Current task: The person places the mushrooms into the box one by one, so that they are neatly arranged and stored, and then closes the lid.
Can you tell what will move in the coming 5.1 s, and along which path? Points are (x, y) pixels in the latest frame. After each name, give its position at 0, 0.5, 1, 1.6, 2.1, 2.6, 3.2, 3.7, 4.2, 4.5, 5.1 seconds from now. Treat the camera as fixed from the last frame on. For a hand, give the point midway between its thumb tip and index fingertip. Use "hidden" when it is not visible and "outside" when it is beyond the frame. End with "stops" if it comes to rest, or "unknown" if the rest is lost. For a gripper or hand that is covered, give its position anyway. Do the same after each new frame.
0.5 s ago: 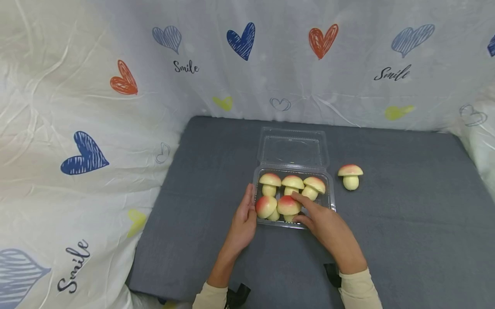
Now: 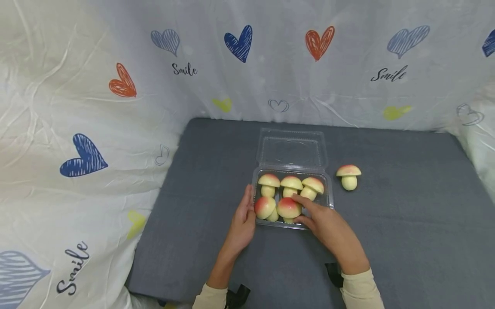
red-capped toy mushroom: (349, 176) (349, 176) (349, 176) (349, 176) (348, 175) (348, 174) (350, 175) (345, 179) (323, 194) (317, 200) (313, 203)
right hand: (292, 211) (324, 188) (349, 169) (350, 170) (347, 174) (348, 174) (351, 175) (345, 182) (324, 199) (318, 204) (315, 207)

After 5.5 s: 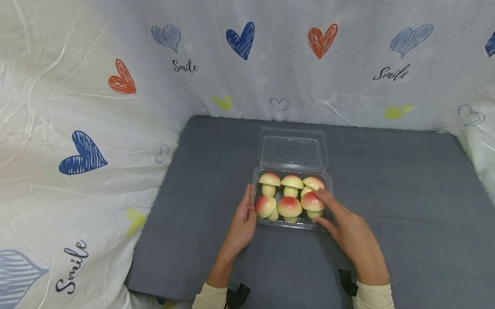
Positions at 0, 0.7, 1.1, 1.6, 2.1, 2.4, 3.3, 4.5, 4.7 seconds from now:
left hand: (250, 196) (250, 196) (250, 196) (246, 190) (236, 158) (243, 153) (255, 147) (253, 133) (253, 132)
right hand: (315, 208) (315, 210) (316, 210) (329, 192) (344, 158) (339, 155) (332, 152) (346, 142) (349, 142)

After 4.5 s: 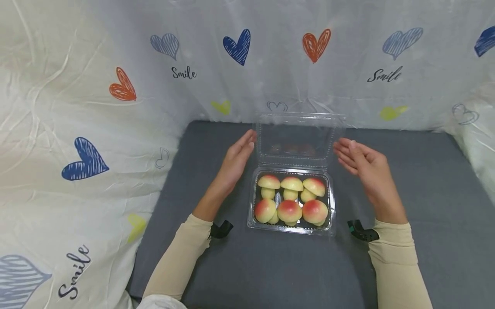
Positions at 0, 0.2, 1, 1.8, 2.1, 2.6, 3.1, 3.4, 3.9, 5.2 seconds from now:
clear plastic box with hinged lid: (294, 177) (294, 177) (296, 184) (295, 193) (295, 194) stops
left hand: (251, 136) (251, 135) (250, 145) (250, 166) (248, 177) (247, 190) (248, 200) (248, 206) (250, 221) (252, 220)
right hand: (343, 143) (346, 142) (350, 154) (348, 182) (347, 193) (341, 204) (336, 213) (332, 220) (328, 230) (330, 228)

